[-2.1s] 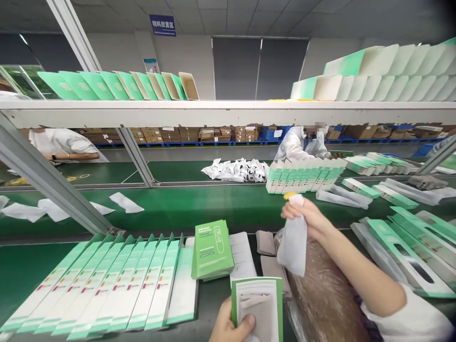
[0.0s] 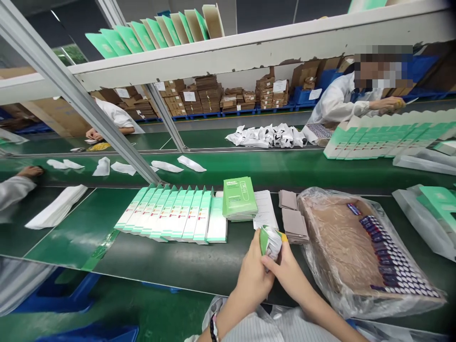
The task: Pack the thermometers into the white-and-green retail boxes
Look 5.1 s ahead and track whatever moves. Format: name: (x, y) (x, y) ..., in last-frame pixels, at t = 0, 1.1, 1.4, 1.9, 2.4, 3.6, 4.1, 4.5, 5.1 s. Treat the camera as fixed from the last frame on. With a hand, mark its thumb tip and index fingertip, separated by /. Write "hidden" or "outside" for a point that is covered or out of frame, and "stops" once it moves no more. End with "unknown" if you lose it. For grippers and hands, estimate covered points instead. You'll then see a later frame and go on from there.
thermometer in white sleeve: (273, 242) (255, 229) (259, 229) (261, 242) (265, 241) (303, 217) (299, 225) (292, 220) (270, 241)
green manual with leaflet and pouch: (264, 241) (246, 241) (249, 244) (249, 255) (251, 251) (281, 224) (283, 228) (279, 224) (267, 250)
white-and-green retail box: (130, 209) (130, 209) (130, 209) (129, 209) (130, 209) (252, 260) (262, 257) (268, 254) (270, 253)
left hand: (274, 261)/(260, 228) (253, 251)/(242, 221) (254, 276)/(244, 229) (134, 202)/(132, 199) (135, 199)/(132, 199) (252, 268)/(250, 239) (261, 264)/(257, 237) (271, 266)/(265, 235) (278, 256)/(268, 233)
right hand: (265, 250)/(268, 231) (249, 236)/(252, 224) (249, 235)/(255, 225) (249, 233)/(253, 228) (254, 230)/(258, 226) (290, 213)/(295, 206) (284, 227)/(293, 210) (279, 222)/(283, 203) (277, 255)/(264, 227)

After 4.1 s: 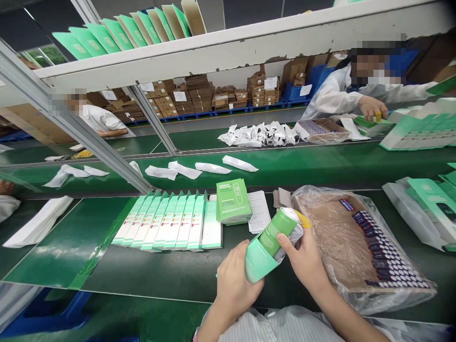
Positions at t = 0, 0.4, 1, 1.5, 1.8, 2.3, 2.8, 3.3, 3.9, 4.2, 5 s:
thermometer in white sleeve: (294, 229) (286, 223) (264, 247) (268, 261) (266, 256) (266, 251) (267, 249) (267, 249) (269, 249) (272, 248) hidden
green manual with leaflet and pouch: (277, 233) (273, 229) (261, 257) (259, 262) (258, 257) (258, 252) (259, 252) (260, 253) hidden hidden hidden
white-and-green retail box: (258, 262) (264, 259) (264, 258) (268, 258) (266, 251) (268, 246) (269, 247) (270, 247) (269, 246) (271, 244) (263, 248)
left hand: (257, 270)/(252, 242) (267, 271)/(260, 240) (273, 262)/(263, 238) (279, 269)/(269, 242) (280, 269)/(273, 239) (283, 263)/(268, 234) (282, 263)/(269, 236) (283, 264)/(269, 236) (281, 262)/(272, 235) (281, 264)/(275, 236) (281, 261)/(284, 238)
right hand: (278, 232)/(286, 212) (273, 227)/(277, 206) (272, 261)/(257, 233) (273, 272)/(260, 245) (274, 266)/(266, 248) (278, 259)/(269, 254) (280, 260)/(269, 258) (283, 258)/(271, 253) (269, 259)/(263, 246) (277, 271)/(271, 263) (269, 273)/(266, 259)

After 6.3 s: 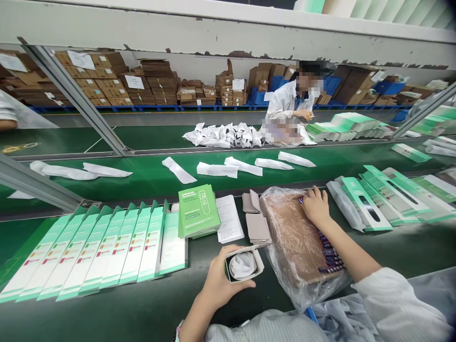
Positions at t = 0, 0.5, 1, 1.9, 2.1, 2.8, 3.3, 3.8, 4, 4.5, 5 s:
white-and-green retail box: (244, 265) (248, 263) (243, 267) (249, 272) (249, 269) (251, 272) (251, 159) (246, 156) stops
purple battery pair: hidden (275, 244) (246, 261) hidden hidden hidden hidden hidden hidden hidden hidden
green manual: (198, 209) (198, 209) (198, 209) (198, 209) (198, 209) (198, 209) (198, 209) (198, 209) (198, 209) (196, 210) (179, 232)
white printed leaflet: (229, 219) (229, 219) (229, 219) (229, 219) (229, 219) (229, 219) (229, 219) (229, 219) (229, 219) (226, 222) (236, 227)
left hand: (253, 283)/(242, 250) (255, 275)/(246, 251) (237, 290)/(242, 246) (254, 304)/(247, 276) (247, 280)/(247, 281) (247, 285)/(249, 283) (203, 294)/(205, 277) (210, 292)/(216, 285) (181, 246)/(184, 234) (183, 212)/(174, 201) (172, 234)/(170, 217)
right hand: (304, 202)/(304, 203) (277, 243)/(277, 236) (259, 280)/(246, 273) (260, 268)/(251, 259) (258, 276)/(250, 258) (259, 281)/(249, 273) (268, 176)/(281, 161) unknown

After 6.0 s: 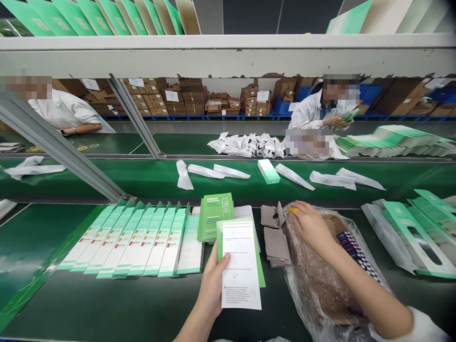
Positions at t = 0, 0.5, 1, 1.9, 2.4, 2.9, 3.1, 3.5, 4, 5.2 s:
green manual: (239, 255) (239, 260) (242, 260) (262, 264) (262, 262) (255, 268) (265, 269) (299, 307) (290, 307) (250, 258)
white printed leaflet: (240, 265) (238, 271) (242, 270) (257, 285) (254, 282) (249, 286) (255, 284) (286, 314) (281, 312) (251, 298)
grey cloth pouch: (271, 216) (270, 216) (275, 210) (259, 259) (257, 262) (251, 269) (259, 277) (291, 312) (283, 312) hidden
thermometer in white sleeve: (232, 172) (232, 172) (232, 172) (232, 172) (257, 167) (280, 162) (293, 198) (282, 258) (276, 264) (262, 275)
left hand: (233, 253)/(219, 238) (232, 256)/(217, 243) (237, 256)/(225, 241) (254, 254)/(244, 234) (251, 257)/(245, 240) (245, 264)/(245, 247) (252, 269)/(257, 249) (275, 310)/(299, 292) (272, 310)/(285, 282) (252, 257)/(249, 241)
right hand: (291, 216)/(285, 216) (272, 219)/(263, 206) (278, 206)/(273, 196) (258, 246)/(250, 240) (256, 171)/(255, 166) (282, 143)/(280, 143) (288, 160)/(292, 169) (277, 204)/(273, 207) (273, 227)/(269, 225) (266, 240)/(268, 225)

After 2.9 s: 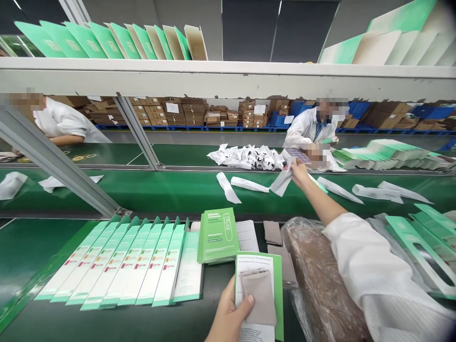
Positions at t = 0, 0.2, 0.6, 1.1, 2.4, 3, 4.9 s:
green manual: (261, 294) (274, 299) outside outside (256, 283) (258, 286) (270, 300)
white printed leaflet: (256, 318) (264, 317) outside outside (259, 332) hidden outside
grey cloth pouch: (259, 297) (269, 311) outside outside hidden hidden hidden
thermometer in white sleeve: (283, 177) (301, 217) (302, 296) (294, 301) (275, 310) (273, 292) (280, 308)
left hand: (252, 291)/(250, 269) (260, 299)/(264, 273) outside/(315, 328) outside/(298, 315) (258, 282)/(254, 262) (270, 310)/(254, 264) unknown
right hand: (283, 157)/(281, 157) (292, 176)/(296, 185) (285, 225)/(280, 227) (281, 249)/(276, 246) (272, 262)/(273, 244) (257, 291)/(263, 262) (277, 279)/(273, 260)

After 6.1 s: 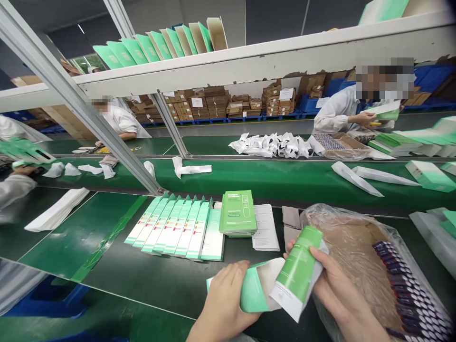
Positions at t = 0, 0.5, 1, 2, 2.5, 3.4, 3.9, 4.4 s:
green manual: (299, 265) (280, 260) (258, 292) (248, 289) (248, 289) hidden hidden hidden
thermometer in white sleeve: (318, 265) (293, 262) (269, 284) (262, 286) (262, 287) (260, 280) (261, 280) hidden
white-and-green retail box: (251, 287) (260, 282) (255, 286) (261, 287) (262, 287) (265, 280) (267, 283) (271, 284)
purple battery pair: hidden hidden hidden hidden hidden (266, 276) (271, 285) (270, 291)
left hand: (257, 306)/(254, 268) (267, 293)/(259, 260) (276, 307)/(267, 276) (270, 310)/(261, 273) (271, 312)/(261, 273) (280, 302)/(269, 267) (256, 294)/(268, 269) (261, 294)/(263, 278)
right hand: (309, 244)/(299, 237) (277, 263)/(284, 241) (269, 294)/(263, 259) (353, 321)/(360, 329) unknown

